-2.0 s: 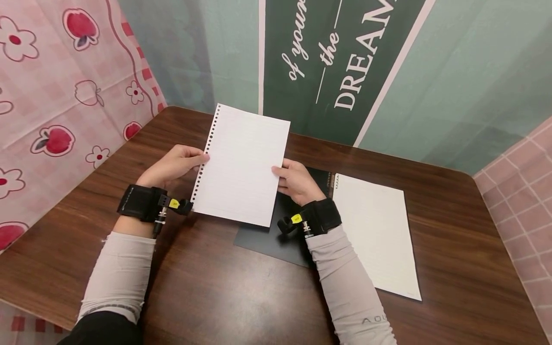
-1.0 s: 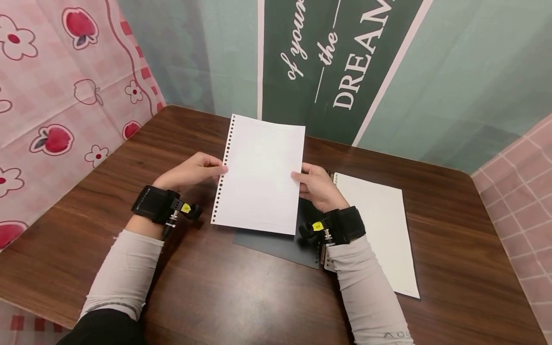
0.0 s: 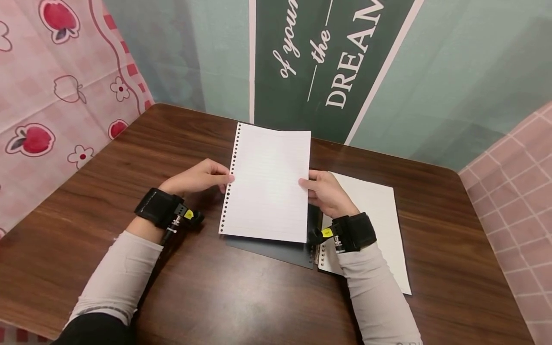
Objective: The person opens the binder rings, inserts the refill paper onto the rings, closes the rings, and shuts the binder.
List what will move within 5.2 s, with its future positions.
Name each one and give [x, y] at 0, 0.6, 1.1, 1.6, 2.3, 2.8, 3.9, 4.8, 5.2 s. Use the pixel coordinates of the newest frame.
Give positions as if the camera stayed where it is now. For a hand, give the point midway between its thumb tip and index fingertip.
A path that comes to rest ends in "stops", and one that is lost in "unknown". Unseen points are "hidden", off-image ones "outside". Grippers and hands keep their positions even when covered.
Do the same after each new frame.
white punched refill paper: [267, 182] [278, 187] [283, 188] [288, 190] [296, 193] [302, 195] [316, 200] [334, 203] [345, 206]
left hand: [234, 184] [244, 188] [249, 188] [252, 188] [264, 191] [269, 193] [282, 198] [300, 203] [311, 205]
right hand: [302, 178] [313, 183] [319, 185] [323, 188] [331, 191] [338, 193] [353, 200] [373, 203] [385, 206]

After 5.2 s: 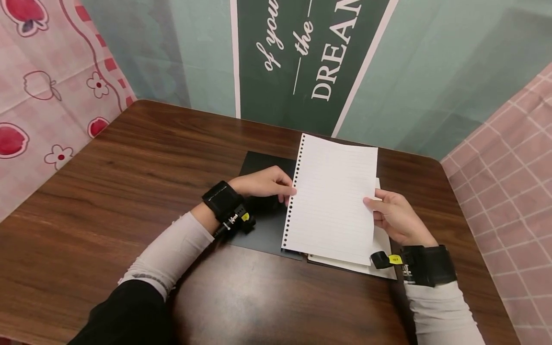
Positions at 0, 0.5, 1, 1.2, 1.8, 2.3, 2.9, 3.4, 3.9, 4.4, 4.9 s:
white punched refill paper: [332, 197] [343, 201] [354, 205] [352, 207] [354, 210] [352, 211] [349, 215] [346, 219] stops
left hand: [298, 198] [309, 202] [318, 206] [318, 206] [321, 209] [320, 210] [320, 212] [319, 210] [314, 216] [318, 253] [316, 256]
right hand: [370, 196] [380, 200] [390, 206] [389, 207] [390, 208] [389, 206] [397, 201] [359, 228] stops

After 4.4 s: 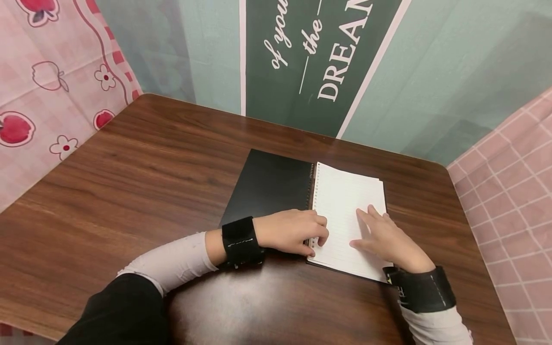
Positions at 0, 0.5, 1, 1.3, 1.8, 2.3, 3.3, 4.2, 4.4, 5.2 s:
left hand: [320, 254] [317, 258] [318, 256] [323, 210] [328, 176] [329, 178] [328, 179] [332, 175] [330, 173] [330, 160]

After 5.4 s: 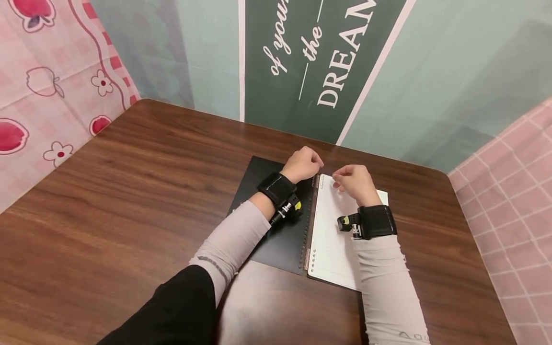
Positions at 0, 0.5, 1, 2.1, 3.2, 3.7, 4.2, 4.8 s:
left hand: [326, 165] [319, 168] [318, 175] [322, 175] [315, 184] [316, 186] [318, 187] [308, 185]
right hand: [341, 177] [335, 180] [333, 181] [330, 179] [332, 190] [330, 190] [333, 189] [340, 189]

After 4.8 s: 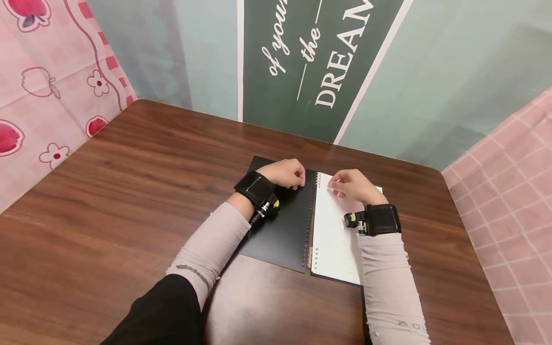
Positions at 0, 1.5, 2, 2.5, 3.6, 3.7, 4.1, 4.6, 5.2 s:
left hand: [307, 184] [300, 234] [305, 242] [306, 247] [309, 246] [310, 246] [312, 247] [313, 247] [308, 259]
right hand: [338, 188] [353, 243] [334, 252] [328, 253] [328, 251] [327, 250] [326, 249] [326, 249] [329, 268]

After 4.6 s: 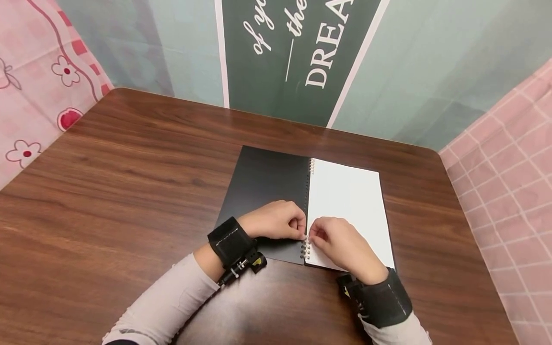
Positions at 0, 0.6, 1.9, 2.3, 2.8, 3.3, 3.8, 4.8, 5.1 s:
left hand: [306, 240] [301, 253] [304, 256] [302, 257] [282, 233] [237, 223] [221, 229] [218, 235] [217, 241]
right hand: [319, 241] [322, 261] [319, 262] [319, 262] [318, 248] [329, 226] [342, 210] [367, 201] [367, 203]

